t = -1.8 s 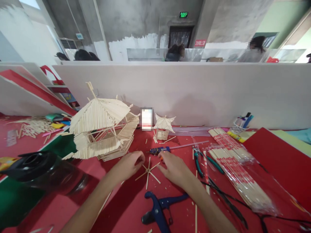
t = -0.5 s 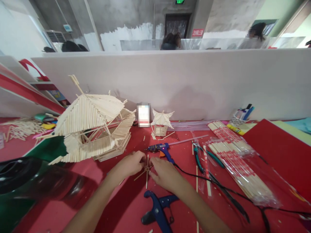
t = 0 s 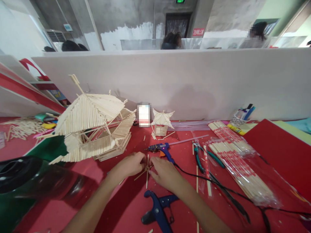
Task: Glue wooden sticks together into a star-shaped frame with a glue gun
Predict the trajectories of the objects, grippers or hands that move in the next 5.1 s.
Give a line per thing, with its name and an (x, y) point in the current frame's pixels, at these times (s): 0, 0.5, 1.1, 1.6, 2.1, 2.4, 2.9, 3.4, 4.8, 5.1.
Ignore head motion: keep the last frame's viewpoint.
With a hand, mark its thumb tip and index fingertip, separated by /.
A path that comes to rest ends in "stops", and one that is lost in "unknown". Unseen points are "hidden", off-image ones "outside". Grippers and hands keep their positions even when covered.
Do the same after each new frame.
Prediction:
blue hot glue gun: (162, 148) (162, 148) (162, 148) (162, 148) (162, 148) (162, 148) (162, 148) (162, 148) (164, 140) (169, 149)
left hand: (141, 165)/(144, 166) (142, 165)/(145, 166) (142, 166)/(146, 167) (141, 163)/(145, 165) (141, 170)/(145, 169) (142, 173)/(146, 172) stops
right hand: (150, 171)/(151, 167) (150, 171)/(150, 167) (150, 171)/(150, 167) (150, 171)/(150, 167) (151, 173)/(149, 168) (151, 173)/(150, 169) (150, 171)/(150, 169) (154, 166)/(153, 164) (164, 150)/(165, 144) (167, 153)/(166, 153)

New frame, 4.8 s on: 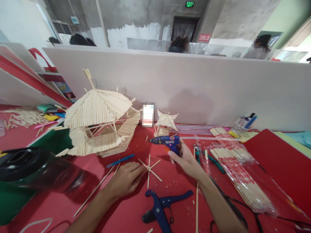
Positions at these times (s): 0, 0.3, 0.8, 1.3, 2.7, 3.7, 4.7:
blue hot glue gun: (168, 141) (172, 150) (169, 157) (167, 158) (168, 158) (168, 158) (171, 158)
left hand: (143, 172)/(147, 171) (144, 172)/(148, 169) (144, 173)/(148, 171) (144, 173)/(148, 170) (143, 173)/(148, 170) (143, 173)/(148, 170) (135, 166)/(140, 162)
right hand: (169, 150)/(169, 145) (171, 154)/(169, 154) (166, 160)/(169, 167) (164, 161)/(171, 169) (166, 162)/(173, 169) (165, 161)/(174, 168) (174, 169)/(173, 166)

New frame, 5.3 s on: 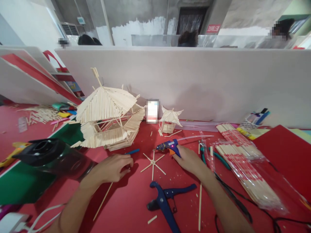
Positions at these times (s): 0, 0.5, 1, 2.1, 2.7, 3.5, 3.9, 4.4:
left hand: (128, 169)/(130, 170) (128, 167)/(132, 168) (135, 156)/(143, 154) (150, 153)/(154, 154) (158, 152)/(157, 151) (147, 168)/(154, 166) stops

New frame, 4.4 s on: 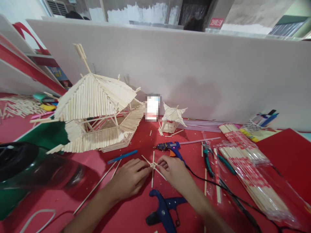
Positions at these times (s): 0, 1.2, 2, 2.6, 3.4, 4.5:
light blue craft knife: (123, 157) (123, 157) (123, 157) (123, 157) (130, 154) (157, 171)
left hand: (146, 174)/(154, 170) (146, 174)/(155, 169) (146, 174)/(155, 170) (145, 171)/(152, 168) (126, 155)/(132, 152) (151, 174)/(152, 177)
right hand: (159, 166)/(157, 167) (159, 166)/(156, 168) (159, 167)/(155, 168) (164, 164)/(159, 163) (180, 160)/(179, 163) (152, 172)/(151, 170)

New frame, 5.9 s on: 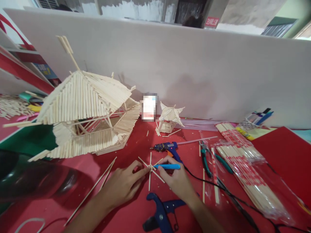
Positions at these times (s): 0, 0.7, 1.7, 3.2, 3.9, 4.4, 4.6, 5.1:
light blue craft knife: (168, 167) (167, 167) (171, 166) (151, 210) outside outside (128, 222) outside
left hand: (140, 177)/(151, 167) (140, 178)/(151, 168) (136, 174)/(145, 160) (136, 171)/(140, 167) (144, 177)/(147, 173) (134, 166)/(137, 165) (128, 159)/(129, 160) (135, 174)/(142, 171)
right hand: (158, 165)/(158, 168) (158, 165)/(158, 169) (161, 163)/(162, 165) (160, 169)/(160, 166) (158, 180)/(155, 173) (165, 168)/(161, 167) (162, 168)/(160, 169) (154, 169)/(155, 170)

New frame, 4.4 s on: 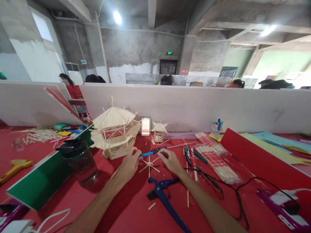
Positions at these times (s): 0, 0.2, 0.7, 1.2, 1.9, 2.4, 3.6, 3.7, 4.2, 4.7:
light blue craft knife: (148, 153) (141, 152) (134, 158) stops
short wooden stick piece: hidden hidden hidden hidden hidden (153, 165) (158, 150) (157, 151) (150, 156) (150, 155)
left hand: (140, 155)/(142, 157) (136, 154)/(136, 157) (141, 165)/(145, 165) (143, 169)/(151, 165) (143, 170)/(150, 166) (145, 169)/(150, 165) (144, 166)/(150, 162) (145, 163)/(149, 157) (146, 157)/(145, 152) (150, 158)/(151, 157)
right hand: (158, 153)/(157, 156) (157, 157)/(156, 159) (154, 164)/(154, 166) (154, 164)/(155, 165) (155, 162)/(156, 164) (156, 164)/(157, 166) (159, 150)/(160, 154) (157, 151)/(158, 155) (150, 156)/(151, 159) (150, 156)/(150, 159)

